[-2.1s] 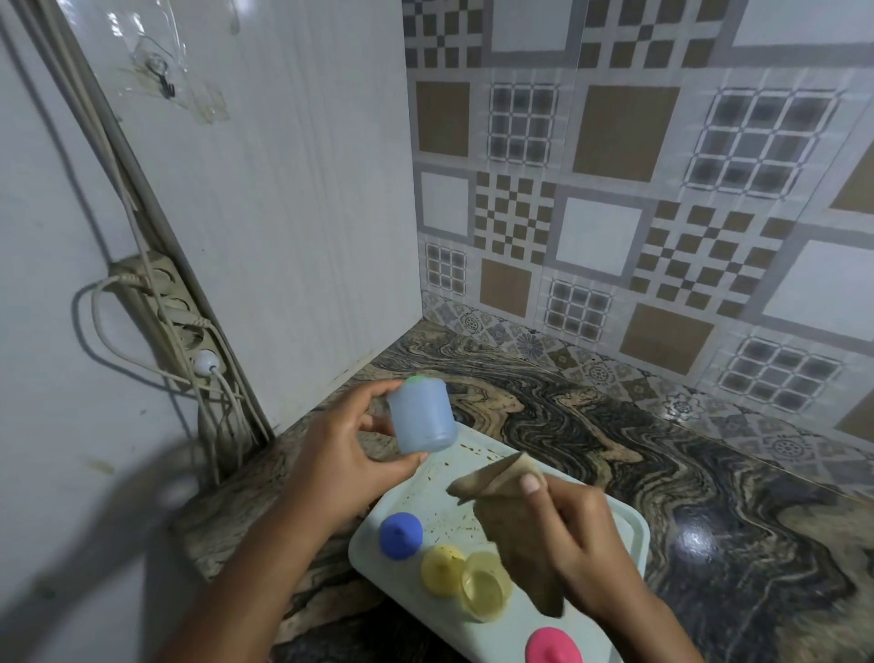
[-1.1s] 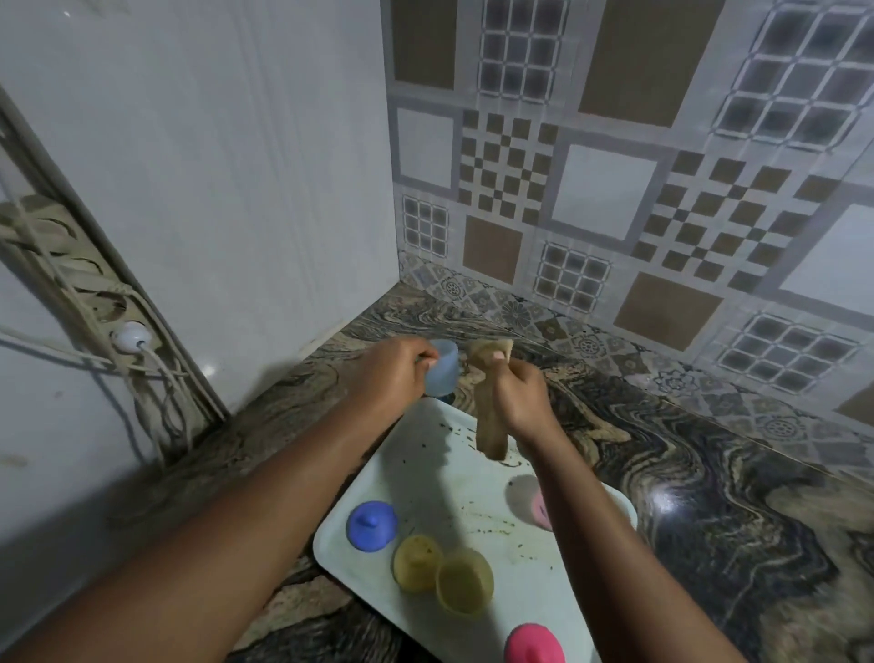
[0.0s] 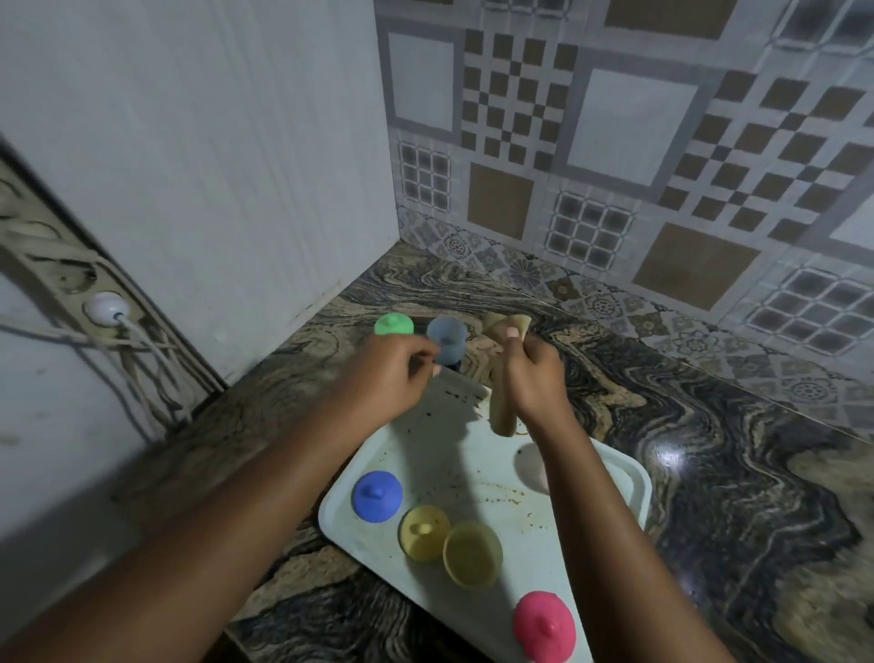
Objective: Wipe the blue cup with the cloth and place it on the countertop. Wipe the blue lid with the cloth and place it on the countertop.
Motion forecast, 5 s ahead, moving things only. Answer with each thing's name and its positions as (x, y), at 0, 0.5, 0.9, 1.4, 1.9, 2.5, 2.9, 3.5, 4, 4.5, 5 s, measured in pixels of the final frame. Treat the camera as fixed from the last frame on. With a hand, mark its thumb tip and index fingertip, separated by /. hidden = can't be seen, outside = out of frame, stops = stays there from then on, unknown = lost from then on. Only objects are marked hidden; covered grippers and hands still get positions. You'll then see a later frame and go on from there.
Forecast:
tan wiping cloth: (503, 372) (468, 480) (484, 494) (436, 526) (450, 545) (400, 493) (487, 471) (413, 510) (457, 521) (416, 508) (427, 558)
blue lid with knob: (377, 495) (381, 502) (382, 503) (400, 447) (408, 466) (359, 478) (375, 491) (364, 475) (376, 464) (373, 483) (381, 486)
left hand: (434, 367)/(438, 351) (363, 505)/(375, 488) (362, 496)/(381, 479) (389, 470)/(383, 449) (391, 515)/(386, 447) (357, 519)/(378, 458) (323, 563)/(356, 429) (368, 517)/(367, 431) (339, 478)/(346, 429) (365, 498)/(367, 444) (343, 488)/(348, 465)
right hand: (510, 327)/(497, 357) (468, 426)/(463, 457) (492, 432)/(484, 482) (463, 446)/(431, 466) (484, 451)/(436, 462) (397, 544)/(410, 443) (517, 448)/(495, 501) (429, 544)/(404, 465) (482, 506)/(468, 543) (426, 549)/(411, 468) (468, 518)/(431, 528)

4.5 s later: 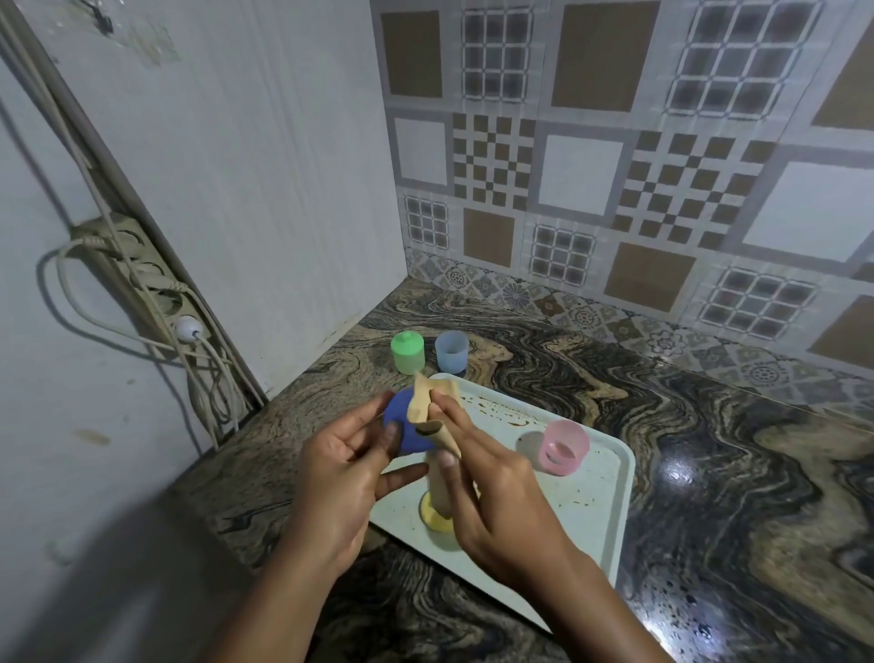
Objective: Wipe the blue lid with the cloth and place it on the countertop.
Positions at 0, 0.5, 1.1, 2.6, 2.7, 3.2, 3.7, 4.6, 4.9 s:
tan wiping cloth: (434, 427) (444, 459) (430, 422) (459, 447) (432, 473) (424, 423) (467, 440) (463, 425) (488, 445)
blue lid with knob: (403, 421) (409, 422) (401, 427) (402, 423) (407, 419) (392, 426) (408, 437) (430, 442) (410, 421)
left hand: (398, 428)/(397, 394) (382, 421)/(385, 407) (395, 435)/(400, 398) (376, 429)/(382, 401) (381, 425)/(387, 397) (389, 433)/(390, 399) (385, 433)/(398, 403) (410, 456)/(415, 409) (387, 423)/(391, 404)
right hand: (443, 448)/(430, 404) (470, 419)/(446, 450) (441, 455)/(430, 405) (478, 425)/(473, 477) (456, 436)/(443, 489) (424, 468)/(417, 419) (485, 423)/(452, 444) (468, 429)/(446, 397) (516, 405)/(475, 418)

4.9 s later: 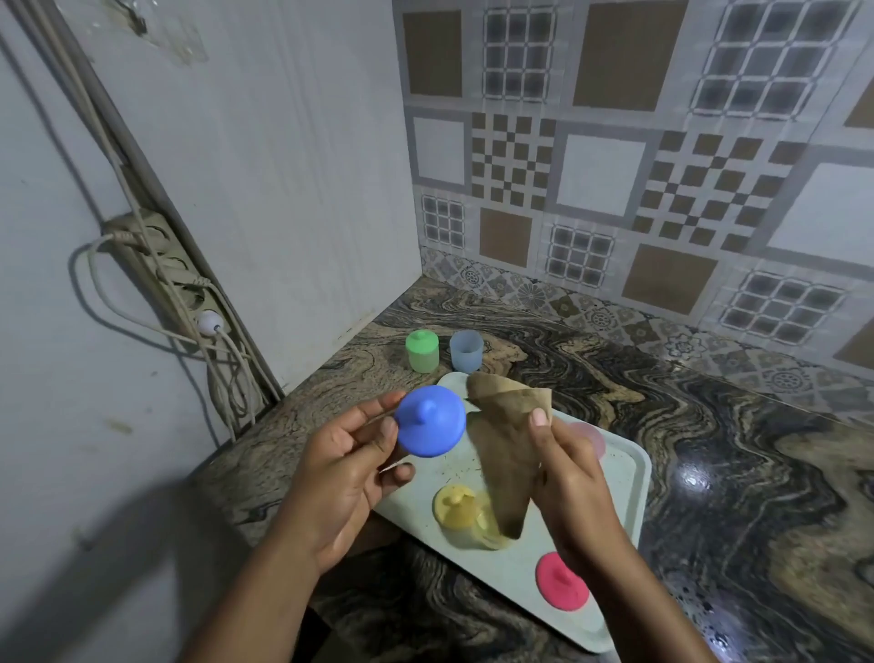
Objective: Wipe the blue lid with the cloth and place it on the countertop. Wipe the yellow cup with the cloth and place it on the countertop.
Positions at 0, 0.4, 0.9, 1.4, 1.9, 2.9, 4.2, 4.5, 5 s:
tan wiping cloth: (507, 446) (483, 480) (494, 405) (507, 346) (508, 344) (513, 346) (555, 480) (545, 478) (551, 416)
blue lid with knob: (429, 420) (436, 436) (442, 373) (467, 325) (473, 341) (484, 343) (475, 345) stops
translucent yellow cup: (492, 525) (492, 525) (492, 525) (492, 525) (492, 525) (492, 525) (494, 504) (504, 446) (481, 418)
left hand: (407, 421)/(409, 402) (409, 433)/(425, 415) (432, 363)/(431, 358) (461, 321)/(459, 316) (467, 339)/(464, 331) (487, 360)/(479, 332) (486, 509)/(492, 505) (510, 449)/(504, 412) (486, 471)/(469, 380)
right hand: (536, 406)/(494, 418) (510, 436)/(467, 455) (501, 350)/(483, 384) (510, 302)/(503, 333) (512, 307)/(508, 333) (518, 304)/(506, 329) (567, 478)/(558, 519) (563, 424)/(529, 448) (570, 367)/(531, 395)

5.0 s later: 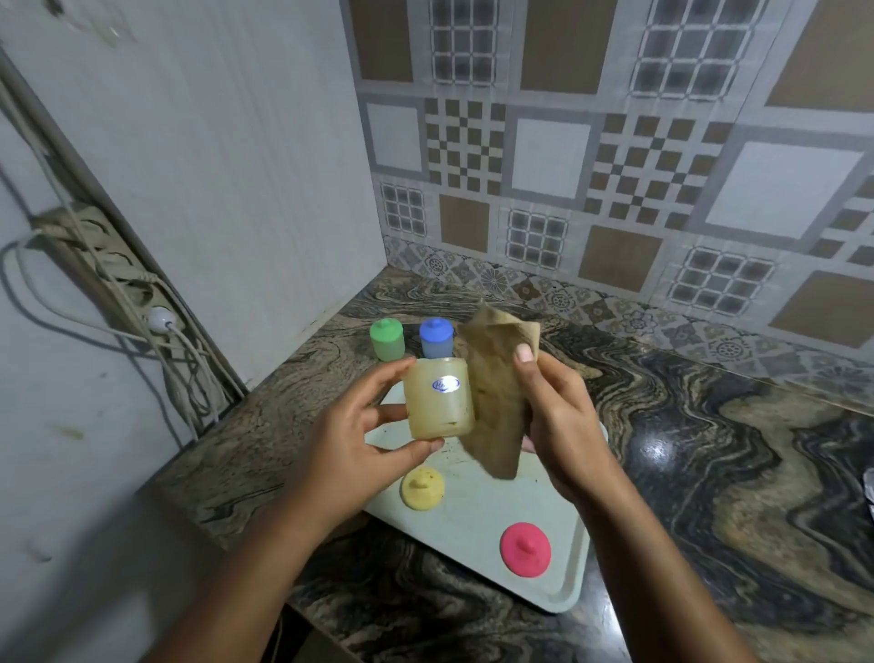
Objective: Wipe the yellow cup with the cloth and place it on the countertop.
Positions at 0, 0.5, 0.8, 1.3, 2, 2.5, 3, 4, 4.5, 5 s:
tan wiping cloth: (498, 390) (436, 407) (474, 463) (443, 395) (493, 404) (424, 401) (474, 462) (432, 460) (468, 378) (417, 410)
translucent yellow cup: (438, 398) (407, 380) (395, 380) (423, 407) (409, 397) (403, 390) (397, 383) (399, 382) (427, 403) (402, 385)
left hand: (439, 447)/(419, 359) (424, 431)/(385, 355) (399, 420)/(372, 346) (434, 446)/(413, 379) (412, 440)/(387, 350) (421, 444)/(406, 371) (400, 425)/(378, 353) (398, 427)/(371, 350) (420, 446)/(399, 363) (402, 444)/(387, 362)
right hand: (514, 341)/(481, 371) (461, 430)/(436, 397) (507, 433)/(469, 467) (443, 391)/(420, 354) (532, 377)/(520, 430) (446, 412)/(424, 378) (506, 428)/(467, 459) (457, 458)/(423, 444) (474, 351)/(458, 391) (438, 425)/(413, 409)

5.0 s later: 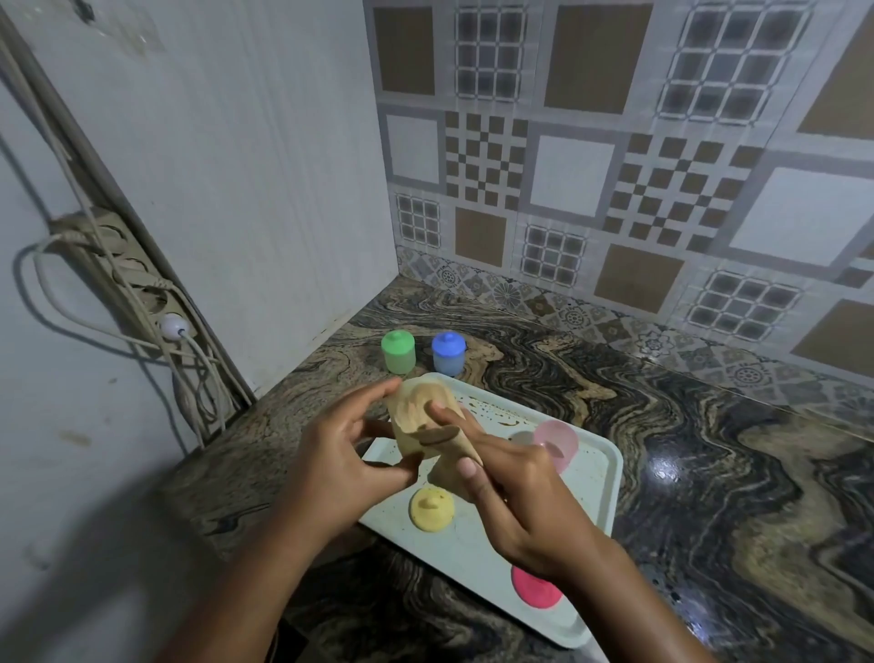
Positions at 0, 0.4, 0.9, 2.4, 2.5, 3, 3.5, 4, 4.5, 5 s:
tan wiping cloth: (437, 435) (484, 497) (466, 422) (435, 455) (439, 467) (489, 408) (426, 448) (485, 463) (414, 414) (473, 487)
translucent yellow cup: (417, 403) (405, 414) (433, 414) (402, 413) (400, 413) (421, 426) (393, 402) stops
left hand: (418, 468)/(405, 382) (400, 461)/(396, 380) (437, 464)/(416, 378) (408, 465)/(398, 375) (410, 458)/(391, 371) (419, 474)/(403, 387) (410, 457)/(377, 374) (393, 459)/(364, 365) (421, 460)/(412, 387) (399, 451)/(374, 363)
right hand: (459, 452)/(432, 432) (512, 456)/(473, 503) (480, 400)/(448, 413) (460, 466)/(435, 478) (463, 476)/(430, 481) (515, 383)/(501, 432) (444, 458)/(416, 432) (533, 434)/(487, 464) (430, 428)/(413, 386) (505, 457)/(478, 504)

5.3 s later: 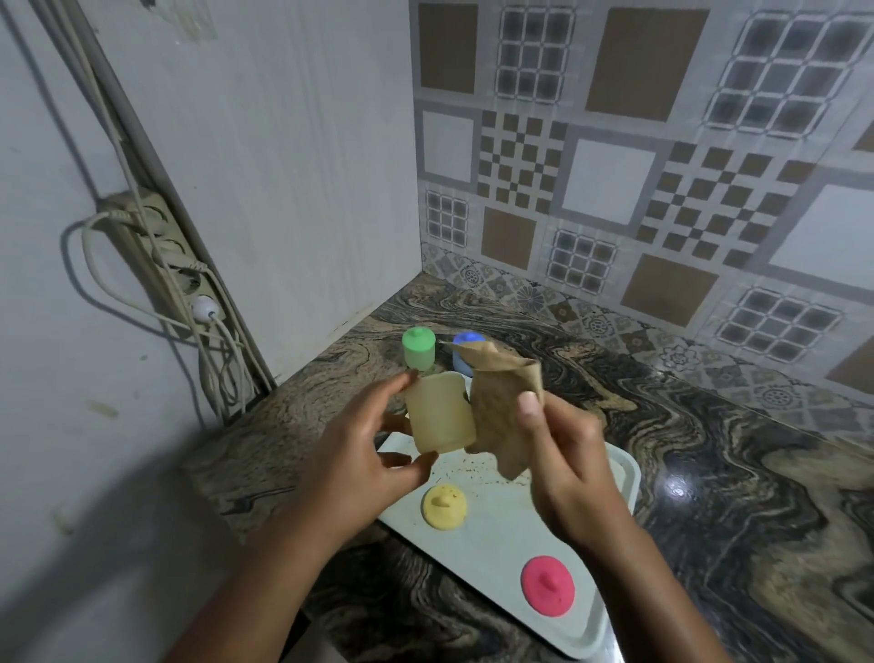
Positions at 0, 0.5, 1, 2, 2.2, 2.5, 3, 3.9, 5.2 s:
tan wiping cloth: (501, 407) (453, 436) (514, 413) (484, 470) (527, 459) (502, 411) (483, 426) (454, 407) (447, 416)
translucent yellow cup: (441, 411) (415, 387) (452, 397) (439, 386) (432, 390) (459, 405) (434, 381) hidden hidden
left hand: (435, 459)/(423, 371) (418, 446)/(403, 357) (452, 439)/(435, 344) (437, 433)/(429, 346) (431, 432)/(423, 341) (464, 448)/(444, 351) (432, 436)/(417, 348) (443, 451)/(421, 353) (434, 464)/(433, 376)
right hand: (523, 394)/(515, 446) (478, 444)/(455, 457) (541, 381)/(533, 441) (519, 462)/(502, 506) (576, 425)/(545, 480) (515, 386)/(495, 432) (507, 424)/(471, 444) (483, 407)/(447, 406) (476, 443)/(443, 404)

